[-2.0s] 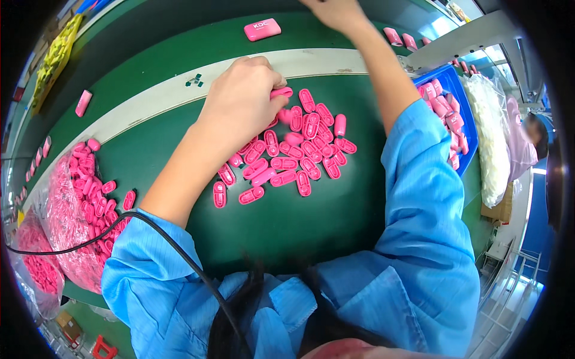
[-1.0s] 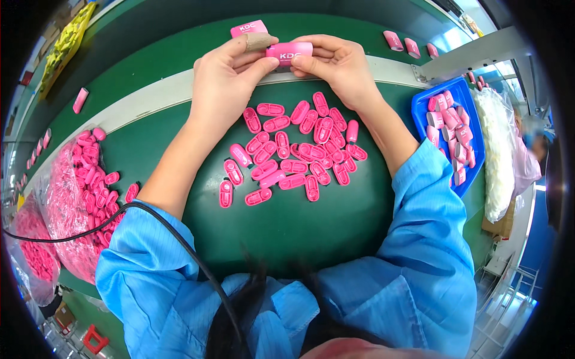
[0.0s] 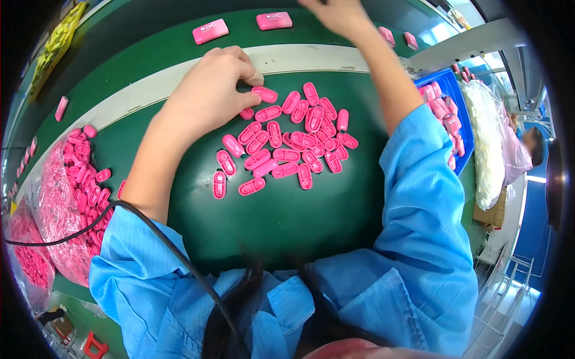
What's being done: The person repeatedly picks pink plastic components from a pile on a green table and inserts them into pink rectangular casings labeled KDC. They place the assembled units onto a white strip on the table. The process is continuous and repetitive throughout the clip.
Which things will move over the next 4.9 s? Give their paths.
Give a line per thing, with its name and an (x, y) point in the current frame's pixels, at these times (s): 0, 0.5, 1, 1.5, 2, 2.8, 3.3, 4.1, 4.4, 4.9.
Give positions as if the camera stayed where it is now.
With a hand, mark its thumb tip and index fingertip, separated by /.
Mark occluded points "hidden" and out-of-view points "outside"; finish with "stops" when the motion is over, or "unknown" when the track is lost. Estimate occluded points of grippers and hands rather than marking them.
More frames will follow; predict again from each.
pink KDC casing: (350, 31) (285, 36) (276, 44) (273, 42) (129, 69) stops
pink KDC casing: (386, 36) (386, 36) (386, 36) (386, 36) (351, 26) (280, 45) (278, 47) (198, 24) stops
pink KDC casing: (411, 40) (411, 40) (411, 40) (411, 40) (411, 40) (411, 40) (411, 40) (354, 24) (288, 41) (279, 48)
pink oval plastic insert: (264, 94) (270, 57) (253, 43) hidden hidden hidden hidden hidden hidden hidden
pink oval plastic insert: (245, 111) (245, 111) (245, 111) (242, 103) (239, 95) (257, 44) hidden hidden hidden hidden
pink oval plastic insert: (268, 113) (268, 113) (268, 113) (268, 113) (268, 113) (268, 113) (268, 113) (264, 83) (257, 62) (255, 47)
left hand: (255, 96)/(257, 76) (262, 62)/(258, 51) (257, 49)/(248, 32) (265, 70)/(246, 29) (236, 106)/(241, 85) (259, 45)/(257, 38) (260, 60)/(250, 38) (269, 84)/(270, 69) (259, 69)/(257, 51) (253, 47)/(253, 40)
right hand: outside (292, 32)/(286, 25) (281, 47)/(276, 31) (280, 38)/(275, 23) (346, 18)/(351, 12) (281, 48)/(275, 33) (280, 54)/(278, 32) (352, 17)/(359, 19) (289, 42)/(285, 27) (280, 50)/(277, 38)

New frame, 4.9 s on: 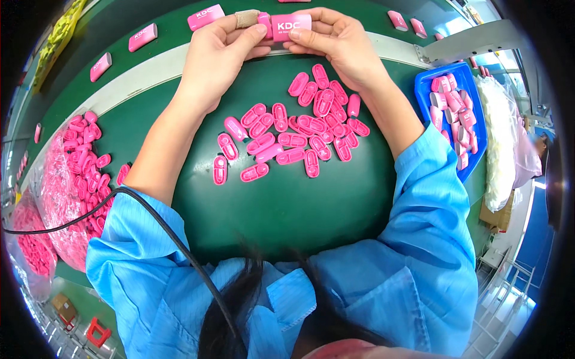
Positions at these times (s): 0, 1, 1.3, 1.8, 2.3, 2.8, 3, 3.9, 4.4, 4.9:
pink KDC casing: (291, 27) (288, 31) (327, 4) (296, 0) stops
pink KDC casing: (397, 21) (397, 21) (397, 21) (397, 21) (355, 7) (324, 2) (305, 10) (293, 18) (290, 21) (286, 24)
pink oval plastic insert: hidden hidden hidden hidden (241, 67) (253, 37) (270, 26) (270, 19) hidden hidden
left hand: (263, 27)/(264, 20) (271, 48)/(265, 27) (236, 80)/(254, 67) (209, 168)/(205, 152) (230, 64)/(236, 56) (259, 40)/(257, 19) (275, 23)/(274, 12) (273, 26)/(266, 12) (275, 33)/(269, 16) (274, 36)/(268, 25)
right hand: (292, 31)/(289, 20) (295, 36)/(296, 18) (334, 3)/outside (246, 174)/(227, 165) outside (318, 8)/outside (300, 12)/(294, 5) (294, 24)/(289, 10) (293, 30)/(290, 10) (288, 30)/(287, 10)

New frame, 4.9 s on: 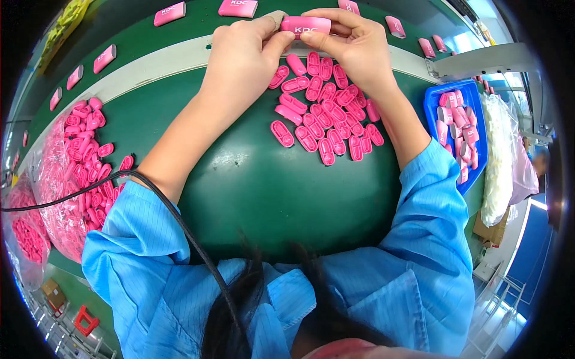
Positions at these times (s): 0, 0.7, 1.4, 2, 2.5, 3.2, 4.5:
pink KDC casing: (306, 27) (133, 37) stops
pink KDC casing: (349, 7) (330, 7) (309, 27) (302, 27) (188, 16) stops
pink KDC casing: (394, 26) (394, 26) (394, 26) (394, 26) (344, 10) (307, 26) (246, 8)
pink KDC casing: (427, 48) (427, 48) (427, 48) (427, 48) (427, 48) (427, 48) (312, 21)
pink oval plastic insert: (279, 76) (282, 78) (285, 23) hidden hidden hidden hidden
pink oval plastic insert: (296, 65) (296, 65) (296, 65) (296, 65) (296, 68) (285, 24) hidden
pink oval plastic insert: (313, 63) (313, 63) (313, 63) (313, 63) (313, 63) (313, 63) (288, 29)
left hand: (291, 37)/(286, 26) (276, 75)/(270, 70) (287, 30)/(285, 20) (284, 47)/(273, 21) (293, 70)/(300, 53) (289, 33)/(283, 23) (292, 32)/(291, 15)
right hand: (306, 33)/(305, 13) outside (314, 29)/(308, 19) (305, 30)/(304, 17) outside (312, 34)/(309, 14) (318, 27)/(312, 13)

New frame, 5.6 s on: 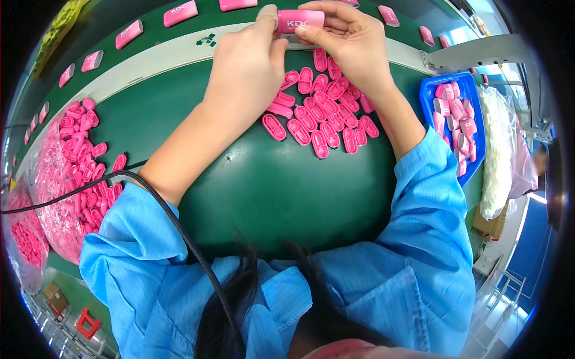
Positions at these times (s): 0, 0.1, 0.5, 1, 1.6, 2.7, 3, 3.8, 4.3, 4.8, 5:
pink KDC casing: (300, 21) (301, 16) outside stops
pink KDC casing: (410, 19) (410, 19) outside (305, 18) (301, 23) (124, 28) stops
pink KDC casing: (388, 15) (388, 15) (388, 15) (388, 15) (388, 15) (317, 16) (299, 24) hidden hidden (353, 47) (353, 47)
pink oval plastic insert: (320, 60) (320, 60) (320, 54) (280, 21) (279, 23) hidden hidden hidden hidden hidden hidden
pink oval plastic insert: hidden hidden hidden (285, 81) (285, 81) (286, 37) (282, 41) (287, 32) (296, 42) (285, 26) (276, 33)
pink oval plastic insert: hidden hidden hidden (305, 81) (305, 81) (301, 33) (294, 46) (305, 32) (312, 38) (412, 74) (417, 80)
left hand: (283, 47)/(266, 15) (283, 44)/(270, 10) (327, 59)/(306, 47) (278, 24)/(276, 8) (287, 33)/(272, 22) (291, 44)/(290, 34) (283, 43)/(290, 41) (288, 34)/(293, 19) (296, 47)/(298, 48) (284, 29)/(292, 28) (279, 26)/(290, 29)
right hand: (302, 30)/(299, 12) (302, 26)/(299, 9) outside (310, 23)/(305, 11) (308, 28)/(303, 15) (325, 15)/(317, 7) (302, 27)/(295, 20) (313, 31)/(303, 10) (305, 51)/(299, 27) (407, 76)/(410, 57) (410, 53)/(412, 44)

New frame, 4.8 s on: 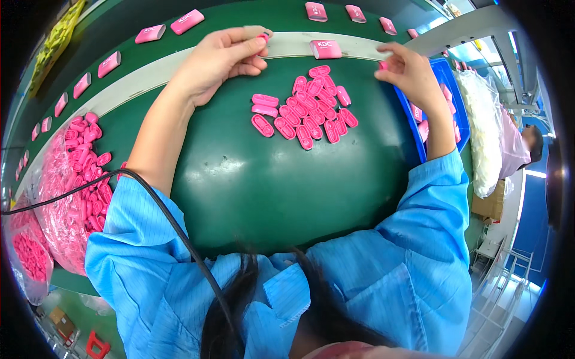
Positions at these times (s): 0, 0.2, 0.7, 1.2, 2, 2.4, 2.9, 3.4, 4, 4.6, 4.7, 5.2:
pink KDC casing: (315, 12) (315, 12) (301, 11) (275, 26) (262, 12) (241, 14) stops
pink KDC casing: (355, 13) (355, 13) (355, 13) (355, 13) (355, 13) (355, 13) (355, 13) (299, 8) (276, 27) (275, 24) (265, 21) (247, 10)
pink KDC casing: (387, 26) (387, 26) (387, 26) (387, 26) (387, 26) (387, 26) (387, 26) (387, 26) (387, 26) (325, 12) (317, 11) (290, 10)
pink oval plastic insert: (264, 38) (257, 45) (255, 36) (252, 28) hidden hidden hidden hidden hidden hidden hidden hidden
pink oval plastic insert: (262, 126) (262, 126) (262, 126) (262, 126) (262, 126) (262, 127) (266, 104) (257, 61) (253, 26) hidden hidden hidden
pink oval plastic insert: (265, 100) (265, 100) (265, 100) (265, 100) (265, 100) (267, 80) (273, 76) (273, 76) (273, 76) (273, 76) (273, 76) (277, 80)
pink oval plastic insert: (264, 110) (264, 110) (264, 110) (264, 110) (264, 110) (262, 86) (272, 87) (272, 87) (272, 87) (272, 87) (272, 87) (281, 92)
left hand: (264, 40)/(270, 39) (260, 39)/(269, 40) (246, 28)/(260, 32) (254, 30)/(251, 25) (260, 51)/(260, 42) (264, 69)/(264, 64) (256, 111)/(261, 101) (259, 62)/(266, 37) (257, 34)/(253, 19) (263, 42)/(254, 23) (254, 36)/(246, 12) (279, 83)/(270, 74)
right hand: (379, 69)/(380, 52) (379, 48)/(380, 39) (299, 10)/(302, 7) (279, 27)/(272, 24) (266, 14)/(272, 1) (274, 139)/(264, 125) (309, 5)/outside (297, 11)/(294, 3) (276, 32)/(272, 22) (277, 34)/(273, 20) (270, 27)/(268, 15) (287, 11)/(291, 5)

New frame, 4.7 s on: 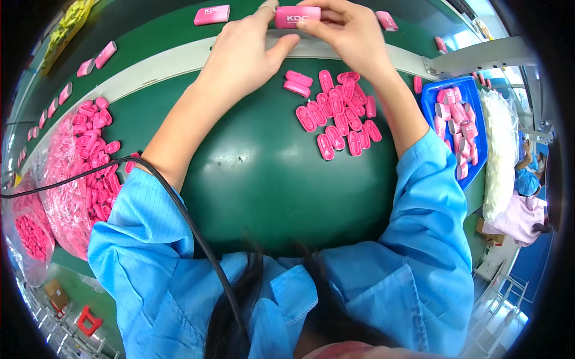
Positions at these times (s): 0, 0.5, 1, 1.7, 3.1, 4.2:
pink KDC casing: (297, 17) (278, 3) stops
pink KDC casing: (352, 11) (322, 7) (312, 9) (312, 9) (303, 23) (304, 28)
pink oval plastic insert: (299, 78) (304, 82) (294, 79) (290, 44) (280, 23) (282, 27)
pink oval plastic insert: (296, 89) (306, 95) (287, 87) (307, 58) (404, 74) (404, 74)
left hand: (283, 31)/(276, 4) (304, 84)/(296, 73) (264, 27)/(263, 19) (296, 51)/(291, 38) (284, 28)/(283, 22) (285, 30)/(280, 20)
right hand: (301, 23)/(299, 9) (319, 7)/(324, 1) (305, 75)/(298, 52) (303, 54)/(306, 44) (307, 27)/(302, 16) (311, 33)/(307, 18)

